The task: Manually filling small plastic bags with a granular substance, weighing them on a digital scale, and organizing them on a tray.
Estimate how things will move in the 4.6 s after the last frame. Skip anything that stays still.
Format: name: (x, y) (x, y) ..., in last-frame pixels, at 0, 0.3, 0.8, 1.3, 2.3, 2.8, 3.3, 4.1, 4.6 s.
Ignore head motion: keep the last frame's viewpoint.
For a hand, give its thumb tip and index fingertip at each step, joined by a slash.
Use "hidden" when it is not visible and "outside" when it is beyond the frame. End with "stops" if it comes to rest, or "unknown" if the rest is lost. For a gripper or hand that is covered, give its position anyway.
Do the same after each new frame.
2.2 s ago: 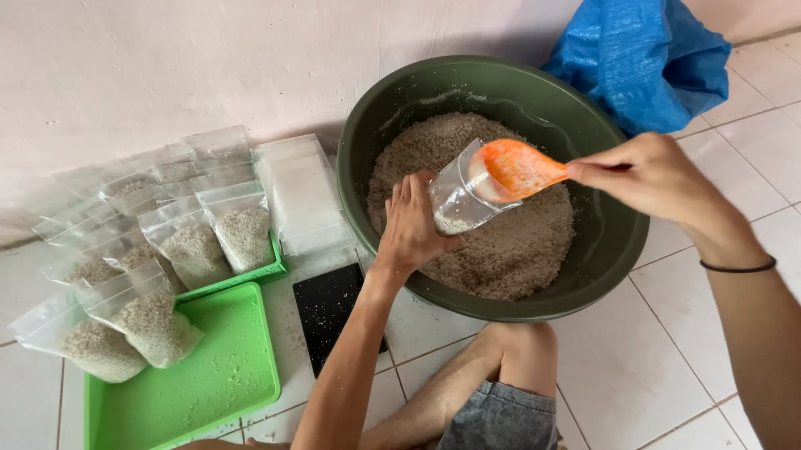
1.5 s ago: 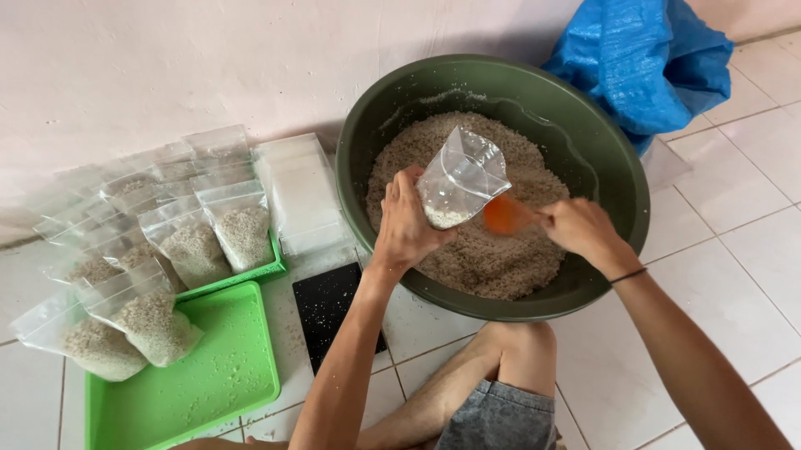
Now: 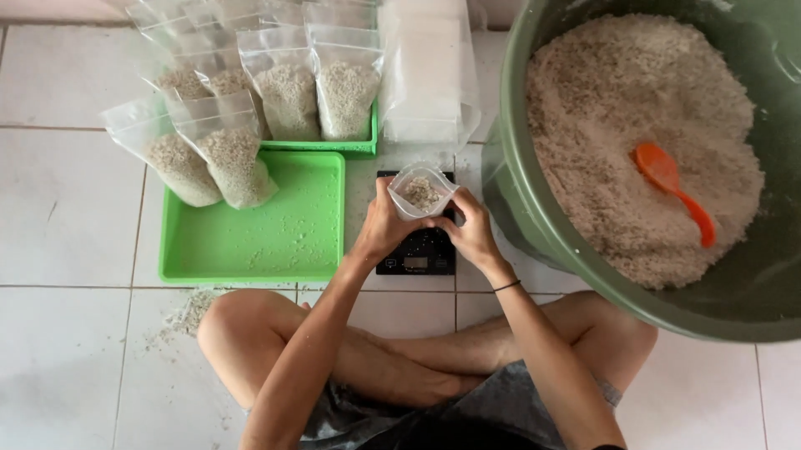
left hand: (437, 223)/(400, 183) (420, 240)/(405, 175) (397, 229)/(400, 181) (378, 222)/(395, 185) (429, 228)/(407, 152) (427, 232)/(408, 161) (424, 191)/(415, 181) (389, 174)/(393, 170) (392, 172)/(397, 169)
right hand: (422, 221)/(434, 185) (427, 224)/(437, 182) (444, 225)/(461, 184) (454, 224)/(460, 188) (419, 229)/(452, 147) (426, 224)/(453, 154) (428, 191)/(438, 182) (432, 178)/(435, 172) (414, 187)/(424, 179)

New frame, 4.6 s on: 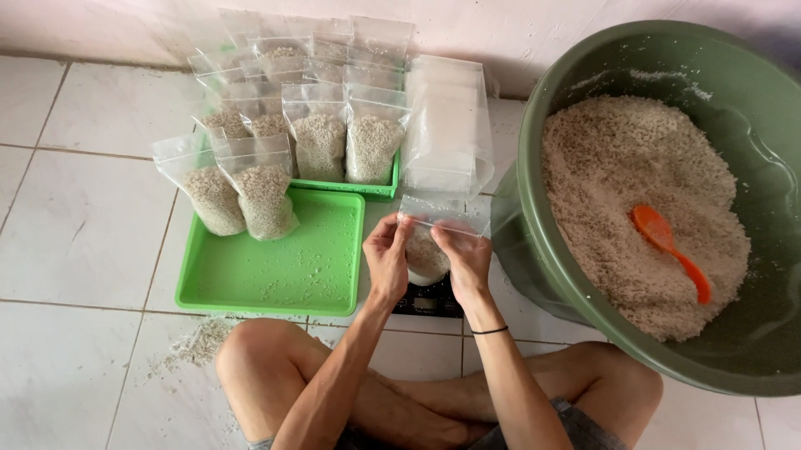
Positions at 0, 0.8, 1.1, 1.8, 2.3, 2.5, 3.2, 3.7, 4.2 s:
clear zip bag of granules: (429, 241) (434, 241) (435, 244) (424, 243) (425, 243) (425, 242) (430, 240) (441, 239) (410, 223)
left hand: (409, 215)/(413, 213) (425, 228)/(421, 234) (434, 224)/(431, 234) (411, 215)/(415, 227) (413, 215)/(415, 228) (413, 215)/(415, 228) (413, 216)/(417, 227) (431, 222)/(418, 202) (426, 262)/(374, 212)
right hand: (427, 230)/(436, 224) (422, 230)/(432, 224) (427, 229)/(433, 225) (432, 222)/(439, 214) (443, 221)/(446, 218) (443, 223)/(447, 220) (459, 220)/(461, 224) (422, 260)/(440, 234) (452, 273)/(451, 240)

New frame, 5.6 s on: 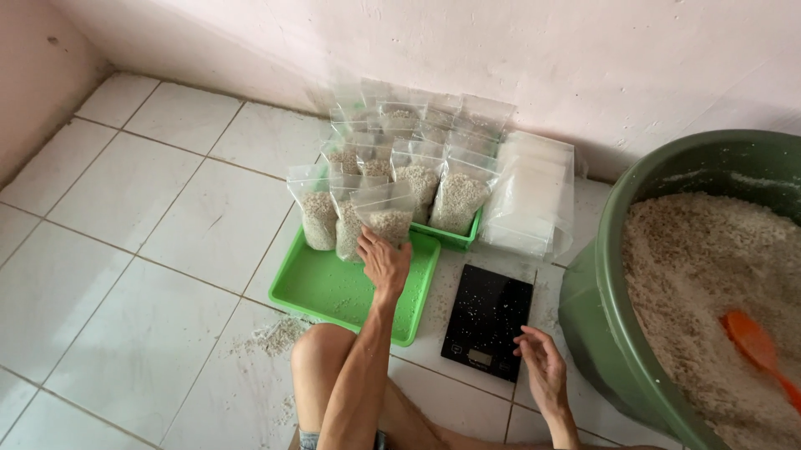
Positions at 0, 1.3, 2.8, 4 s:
clear zip bag of granules: (387, 219) (391, 216) (406, 245) (406, 245)
left hand: (405, 246)/(363, 226) (403, 258)/(396, 241) (510, 411)/(510, 308) (499, 382)/(509, 313)
right hand: (521, 346)/(520, 330) (502, 329)/(501, 317) (523, 366)/(509, 359) (526, 363)/(520, 344)

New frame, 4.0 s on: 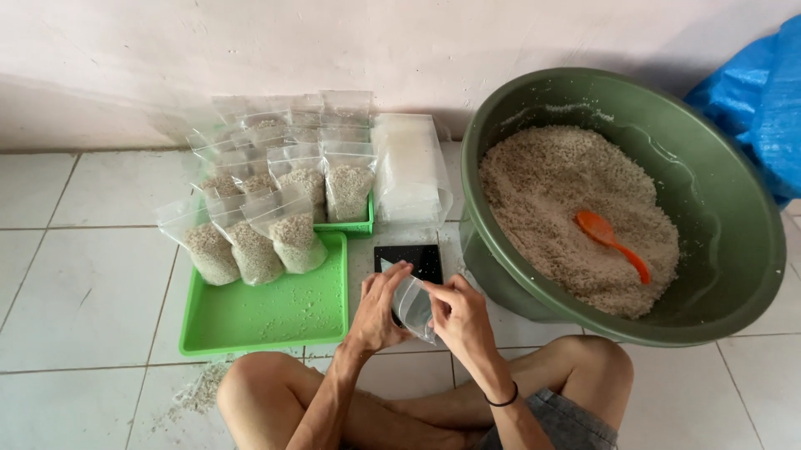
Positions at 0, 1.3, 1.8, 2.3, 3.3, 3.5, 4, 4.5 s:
left hand: (420, 332)/(408, 267) (411, 310)/(406, 274) (411, 318)/(383, 254) (400, 317)/(398, 268) (378, 269)/(388, 280) (377, 270)/(383, 277) (387, 281)/(400, 286) (383, 281)/(391, 287)
right hand: (430, 302)/(420, 288) (444, 301)/(418, 277) (442, 291)/(424, 267) (449, 297)/(421, 275) (437, 314)/(405, 292) (440, 315)/(408, 293) (446, 300)/(417, 277) (447, 303)/(417, 282)

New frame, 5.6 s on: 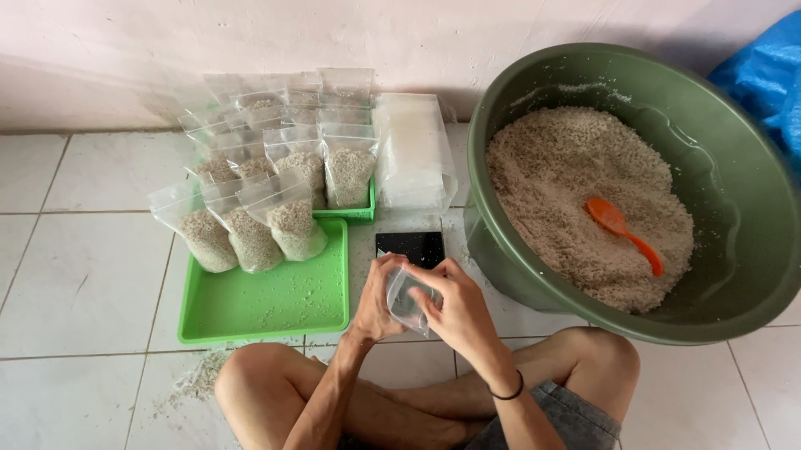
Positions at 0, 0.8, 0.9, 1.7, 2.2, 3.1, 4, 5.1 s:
orange plastic scoop: (616, 224) (616, 224) (616, 224) (616, 224) (616, 224) (616, 224) (608, 219) (667, 207)
clear zip bag: (409, 299) (415, 310) (415, 308) (415, 304) (404, 291) (620, 183) (608, 212) (612, 211)
left hand: (426, 317)/(404, 260) (422, 330)/(414, 271) (420, 328)/(413, 270) (430, 325)/(417, 262) (424, 310)/(400, 262) (666, 252)/(621, 115) (643, 261)/(605, 169) (631, 261)/(609, 168)
right hand: (417, 287)/(404, 263) (396, 286)/(388, 254) (396, 299)/(393, 254) (397, 331)/(412, 244) (412, 315)/(407, 245) (545, 290)/(552, 172) (658, 232)/(654, 241) (746, 219)/(722, 245)

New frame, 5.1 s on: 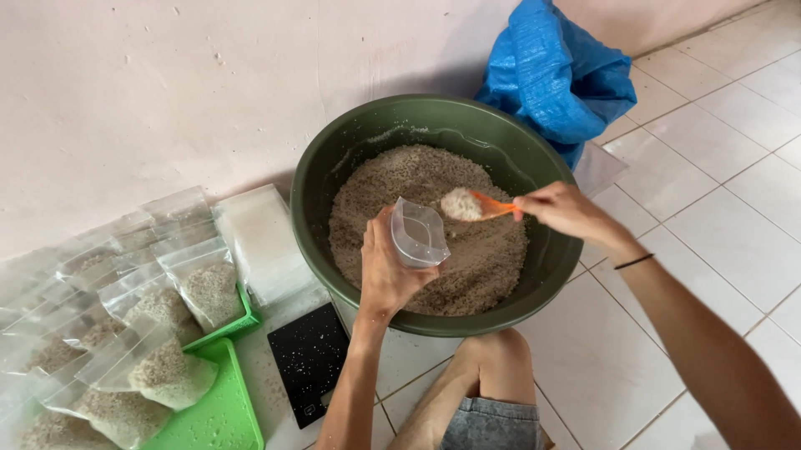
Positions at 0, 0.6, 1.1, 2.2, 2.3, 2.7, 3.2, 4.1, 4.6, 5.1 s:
orange plastic scoop: (476, 205) (435, 214) (453, 197) (463, 242) (464, 240) (466, 193) (438, 210) (464, 182) (455, 221) (462, 234)
right hand: (519, 197)/(518, 220) (473, 214)/(480, 224) (503, 210)/(492, 203) (487, 231)/(491, 246) (488, 235)/(489, 243) (511, 188)/(513, 195) (482, 207)/(480, 203) (502, 193)/(500, 192) (473, 209)/(483, 219) (483, 226)/(483, 234)

